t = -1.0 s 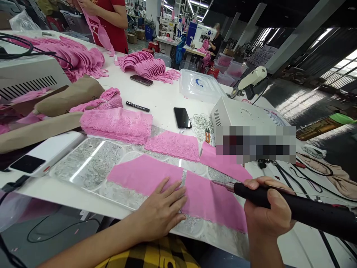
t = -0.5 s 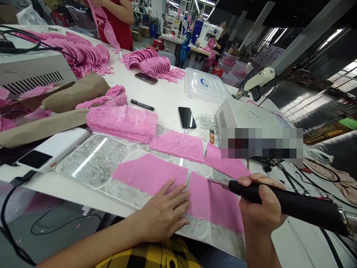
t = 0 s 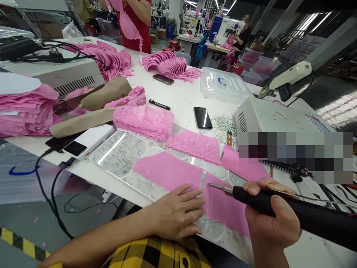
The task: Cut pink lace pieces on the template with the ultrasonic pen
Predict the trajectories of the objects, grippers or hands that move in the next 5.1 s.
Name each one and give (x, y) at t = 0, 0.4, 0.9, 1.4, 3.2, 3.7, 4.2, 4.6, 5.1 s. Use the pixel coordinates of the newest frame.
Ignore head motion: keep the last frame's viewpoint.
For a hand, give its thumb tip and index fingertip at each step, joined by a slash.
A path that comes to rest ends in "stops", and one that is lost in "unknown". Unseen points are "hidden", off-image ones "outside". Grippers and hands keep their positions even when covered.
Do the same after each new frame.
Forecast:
black ultrasonic cutting pen: (296, 211) (291, 208) (294, 222) (298, 224) hidden (302, 260) (302, 260) (302, 260) hidden
pink lined lace piece: (167, 170) (167, 170) (167, 170) (167, 170) (167, 170) (167, 170) (179, 185) (175, 182) (172, 180)
pink lined lace piece: (226, 206) (226, 206) (226, 206) (226, 206) (229, 198) (228, 209) (179, 183) (172, 181) (168, 180)
left hand: (202, 233)/(205, 213) (203, 240)/(204, 216) (202, 240)/(204, 217) (199, 240)/(204, 216) (269, 258)/(267, 252) (273, 210)/(270, 210) (153, 162)/(154, 166) (143, 163)/(143, 165) (137, 171)/(142, 165)
right hand: (272, 198)/(272, 193) (264, 193)/(262, 189) (275, 209)/(268, 200) (270, 208)/(266, 201) unknown

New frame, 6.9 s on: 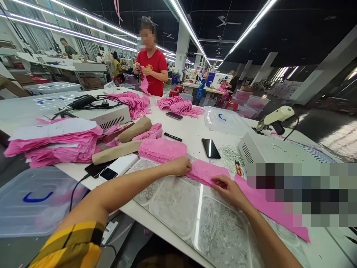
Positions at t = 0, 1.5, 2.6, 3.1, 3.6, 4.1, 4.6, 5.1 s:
sheer pink lace piece: (205, 172) (179, 198) stops
sheer pink lace piece: hidden hidden hidden hidden (209, 174) (202, 173) (216, 171) (255, 229)
left hand: (194, 173)/(194, 168) (187, 174)/(186, 173) (186, 175)/(184, 175) (188, 175)/(186, 172) (188, 174)/(187, 171) (190, 172)/(189, 173) (217, 176)/(211, 175) (233, 236)/(234, 235)
right hand: (212, 184)/(211, 181) (199, 178)/(200, 177) (201, 180)/(200, 178) (199, 175)/(198, 175) (189, 172)/(190, 176) (200, 163)/(201, 168) (232, 159)/(230, 161) (311, 257)/(306, 265)

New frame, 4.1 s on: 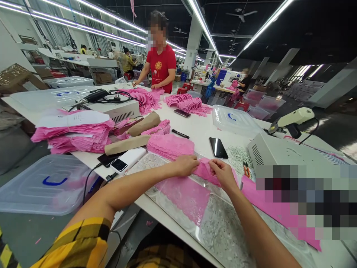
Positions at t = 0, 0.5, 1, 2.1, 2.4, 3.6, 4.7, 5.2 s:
sheer pink lace piece: (209, 170) (228, 172) (281, 238) (286, 255) (289, 255) (281, 257) stops
left hand: (196, 169)/(195, 170) (223, 174)/(217, 173) (237, 234)/(238, 232) (232, 238)/(235, 231) (226, 237)/(230, 235) (250, 197)/(248, 191) unknown
right hand: (207, 161)/(208, 165) (242, 158)/(239, 161) (320, 264)/outside outside outside outside/(307, 264) (301, 239)/(289, 232) (265, 203)/(265, 196)

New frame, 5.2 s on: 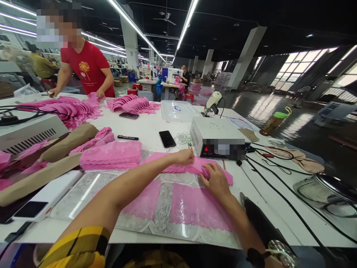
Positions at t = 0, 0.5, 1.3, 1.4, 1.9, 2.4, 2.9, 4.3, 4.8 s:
plain pink lining piece: (209, 167) (199, 189) (203, 206) stops
right hand: (203, 173)/(203, 167) (219, 192)/(213, 189) (237, 226)/(224, 219) (240, 229)/(226, 220) (232, 214)/(229, 206) (217, 186)/(218, 178) (215, 182)/(214, 176) (240, 204)/(234, 200) (240, 219)/(240, 223)

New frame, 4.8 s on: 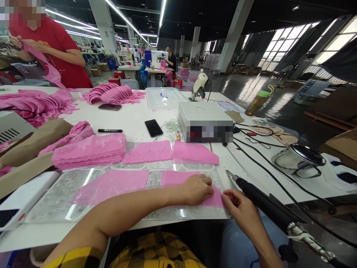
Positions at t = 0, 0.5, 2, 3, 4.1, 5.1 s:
black ultrasonic cutting pen: (265, 205) (265, 205) (265, 205) (265, 205) hidden (298, 228)
plain pink lining piece: (190, 187) (189, 187) (119, 190) (117, 181) stops
plain pink lining piece: hidden hidden (193, 156) (187, 183) (191, 187) (191, 187)
left hand: (212, 195)/(209, 197) (213, 204)/(213, 194) (147, 171)/(150, 172) (166, 193)/(167, 196) (203, 199)/(215, 196) (203, 209)/(216, 200)
right hand: (223, 194)/(223, 197) (223, 193)/(224, 201) (179, 164)/(181, 164) (211, 192)/(204, 188) unknown

